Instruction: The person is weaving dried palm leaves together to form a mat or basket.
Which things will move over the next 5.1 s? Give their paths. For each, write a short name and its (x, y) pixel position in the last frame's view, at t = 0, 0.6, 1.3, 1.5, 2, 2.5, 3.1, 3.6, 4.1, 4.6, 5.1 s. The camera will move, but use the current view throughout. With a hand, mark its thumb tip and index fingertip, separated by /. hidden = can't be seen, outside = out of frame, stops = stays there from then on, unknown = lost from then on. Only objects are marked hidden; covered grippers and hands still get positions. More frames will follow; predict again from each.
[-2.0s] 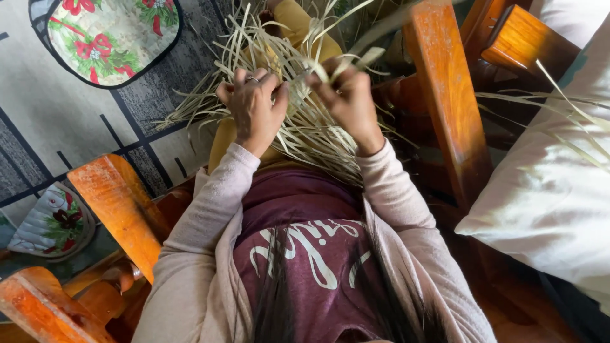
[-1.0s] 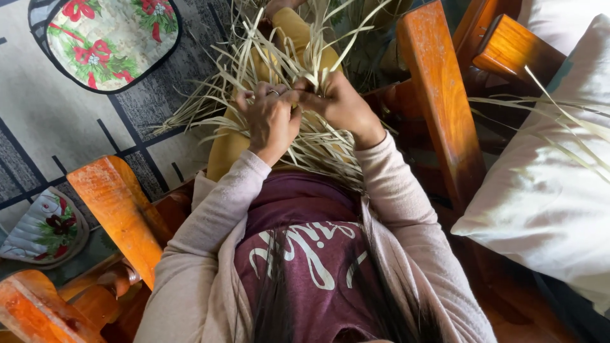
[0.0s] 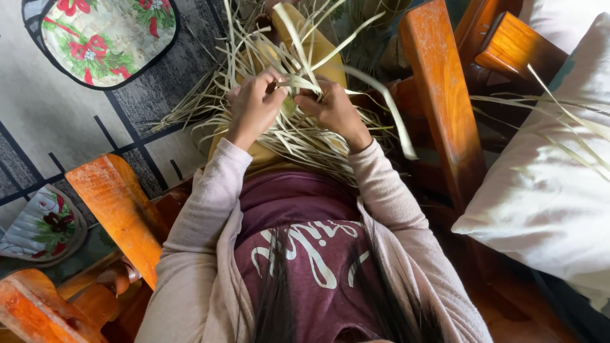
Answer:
partly woven palm leaf mat: (289, 108) (292, 109) (299, 103) (297, 103) (298, 102) (296, 102) (301, 103) (302, 102) (296, 99) (298, 97) (306, 103)
left hand: (285, 88)/(282, 88) (290, 88)/(283, 86) (299, 89)/(287, 87) (292, 84)/(285, 88) (299, 86)/(283, 96) (286, 83)/(277, 83) (299, 85)/(288, 87) (300, 85)/(291, 82) (287, 79)/(286, 74) (290, 73)/(288, 76) (301, 83)/(293, 83)
right hand: (292, 105)/(299, 105) (302, 102)/(305, 95) (300, 71)/(297, 65) (296, 80)/(295, 68) (290, 68)/(290, 54) (306, 87)/(307, 77) (300, 83)/(301, 80) (311, 72)/(308, 71) (305, 88)/(303, 78) (311, 88)/(313, 79) (311, 88)/(310, 80)

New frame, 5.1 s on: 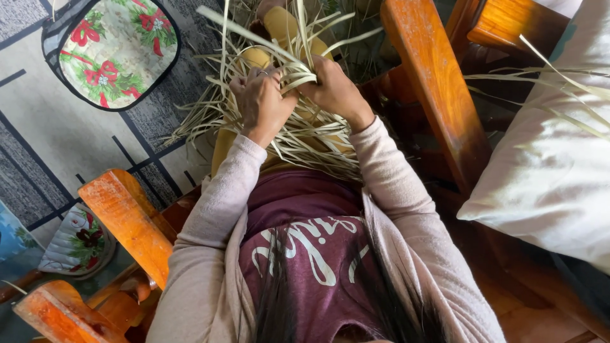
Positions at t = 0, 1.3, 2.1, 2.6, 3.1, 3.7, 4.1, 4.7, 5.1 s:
partly woven palm leaf mat: (299, 105) (299, 102) (299, 103) (305, 101) (304, 97) (303, 89) (300, 96) (294, 109) (272, 113)
left hand: (294, 85)/(286, 85) (297, 76)/(293, 75) (284, 78)/(284, 82) (301, 77)/(294, 81) (295, 71)/(297, 77) (293, 67)/(288, 67) (291, 69)/(289, 74) (292, 47)/(292, 48) (166, 41)/(204, 48)
right hand: (301, 90)/(299, 81) (297, 73)/(295, 62) (306, 93)/(309, 82) (311, 87)/(305, 76) (316, 73)/(319, 64) (302, 94)/(341, 39) (307, 95)/(305, 78) (328, 150)/(329, 133) (334, 159)/(321, 142)

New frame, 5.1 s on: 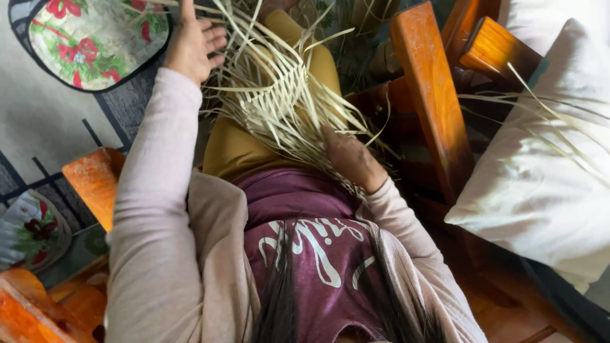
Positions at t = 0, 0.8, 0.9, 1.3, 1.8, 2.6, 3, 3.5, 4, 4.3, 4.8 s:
partly woven palm leaf mat: (276, 93) (267, 103) (268, 101) (268, 101) (260, 104) (264, 102) (266, 99) (270, 105) (270, 106) (267, 101) (270, 100)
left hand: outside/(214, 19) (237, 108)/(237, 107) (236, 105)/(238, 106) (244, 110)/(242, 107) (245, 115)/(248, 113) (252, 110)/(252, 113) (255, 107)/(254, 109) (261, 116)/(258, 114) (259, 108)/(254, 110) (257, 104)/(254, 107) (262, 105)/(255, 109)
right hand: (331, 147)/(319, 129) (312, 128)/(306, 104) (281, 112)/(270, 103) (236, 90)/(240, 89) (245, 111)/(249, 114) (264, 118)/(268, 116) (260, 119)/(269, 120) (256, 88)/(252, 81) (257, 97)/(262, 97) (259, 120)/(256, 113) (268, 119)/(276, 116)

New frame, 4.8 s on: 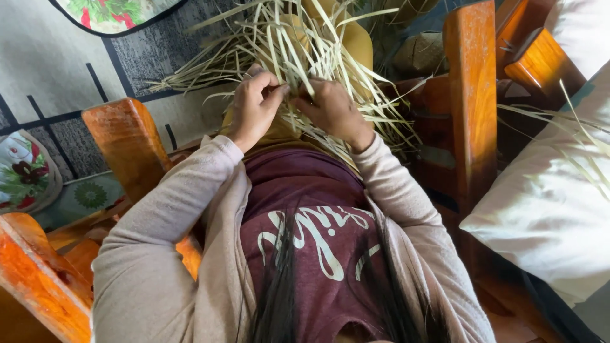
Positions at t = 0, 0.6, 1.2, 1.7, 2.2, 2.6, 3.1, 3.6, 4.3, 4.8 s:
partly woven palm leaf mat: (297, 84) (299, 91) (302, 91) (297, 88) (306, 86) (302, 80) (308, 87) stops
left hand: (288, 89)/(279, 91) (293, 91)/(281, 99) (290, 89)/(285, 89) (287, 81)/(280, 92) (289, 80)/(282, 87) (288, 77)/(281, 84) (300, 91)/(293, 90) (305, 90)/(297, 84) (298, 77)/(289, 80) (307, 85)/(300, 80)
right hand: (293, 105)/(301, 103) (293, 75)/(291, 64) (291, 71)/(296, 69) (300, 97)/(299, 81) (322, 80)/(325, 65) (301, 96)/(301, 88) (297, 76)/(296, 80) (298, 72)/(301, 67) (316, 89)/(320, 82) (311, 80)/(311, 81)

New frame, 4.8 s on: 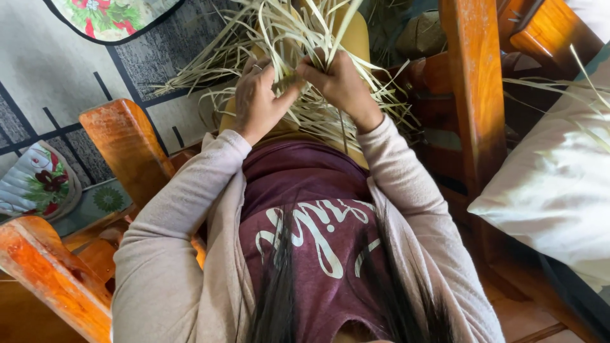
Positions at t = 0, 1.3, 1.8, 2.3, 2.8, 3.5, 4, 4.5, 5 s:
partly woven palm leaf mat: (297, 81) (294, 76) (309, 73) (316, 74) (315, 69) (329, 65) (319, 61) (316, 55) (331, 75)
left hand: (295, 77)/(287, 73) (287, 68)/(273, 83) (288, 71)/(280, 67) (297, 80)/(292, 67) (292, 1)/(292, 14) outside (265, 68)/(251, 48) (258, 73)/(267, 61) (277, 68)/(267, 53)
right hand: (296, 72)/(296, 73) (295, 101)/(299, 94) (302, 88)/(306, 79) (300, 56)/(302, 47) (318, 113)/(324, 87) (366, 128)/(374, 116) (375, 176)/(404, 200) (321, 99)/(345, 32) (313, 156)/(350, 79)

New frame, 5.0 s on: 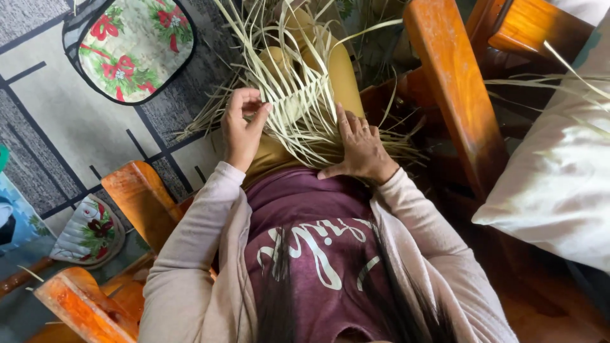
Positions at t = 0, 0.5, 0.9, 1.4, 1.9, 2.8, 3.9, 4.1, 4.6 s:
partly woven palm leaf mat: (300, 103) (295, 104) (293, 112) (302, 116) (399, 94) (451, 143) stops
single dried palm leaf strip: hidden hidden hidden hidden hidden (563, 123) (425, 102) (442, 93) (595, 137)
left hand: (271, 103)/(260, 93) (251, 88)/(234, 81) (241, 45)/(241, 55) (219, 51)/(211, 71) (356, 149)/(372, 119) (558, 128)/(555, 127) (310, 177)/(305, 169) (318, 177)/(334, 166) (367, 116)/(381, 109)
right hand: (313, 175)/(340, 101) (337, 162)/(348, 120) (339, 163)/(340, 130) (324, 177)/(359, 123) (419, 196)/(423, 142) (453, 195)/(442, 185) (413, 92)/(403, 103) (440, 89)/(415, 92) outside

